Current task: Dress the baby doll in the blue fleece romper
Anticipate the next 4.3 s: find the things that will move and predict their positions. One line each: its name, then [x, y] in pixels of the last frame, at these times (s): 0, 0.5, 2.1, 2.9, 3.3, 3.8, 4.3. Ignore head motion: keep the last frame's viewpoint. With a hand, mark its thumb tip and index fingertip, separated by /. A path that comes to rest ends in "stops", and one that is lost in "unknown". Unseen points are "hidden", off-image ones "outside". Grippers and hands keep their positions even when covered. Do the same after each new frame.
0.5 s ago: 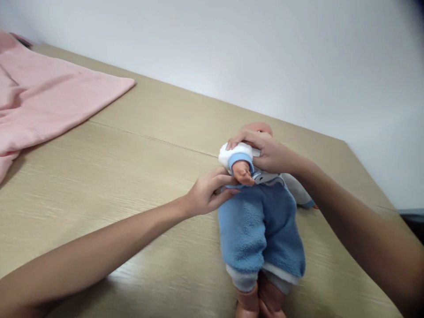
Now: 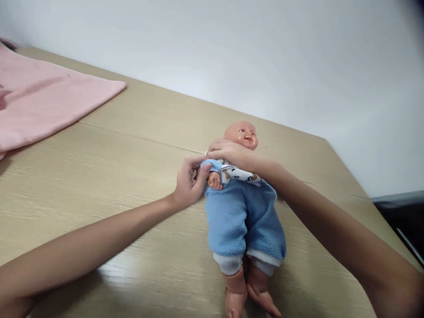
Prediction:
baby doll: [241, 185] [241, 187] [237, 182] [240, 181] [235, 183] [231, 185] [238, 186]
left hand: [208, 167]/[207, 162] [210, 155]/[207, 158] unknown
right hand: [211, 163]/[207, 165] [216, 160]/[218, 161] [214, 148]/[213, 145] [252, 172]/[252, 172] [278, 184]/[279, 177] [288, 191]/[297, 181] [268, 177]/[275, 170]

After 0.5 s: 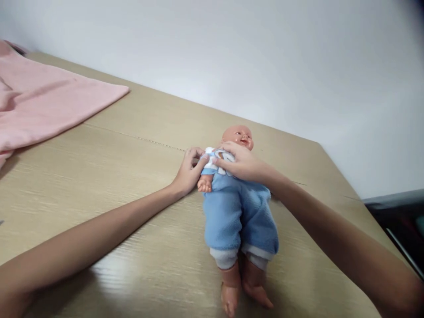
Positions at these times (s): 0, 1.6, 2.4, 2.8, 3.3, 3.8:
baby doll: [237, 185] [233, 181] [236, 180] [232, 183] [227, 184] [234, 185]
right hand: [213, 160]/[216, 160] [211, 149]/[211, 146] [247, 171]/[247, 172] [272, 184]/[273, 178] [281, 190]/[290, 181] [262, 177]/[268, 170]

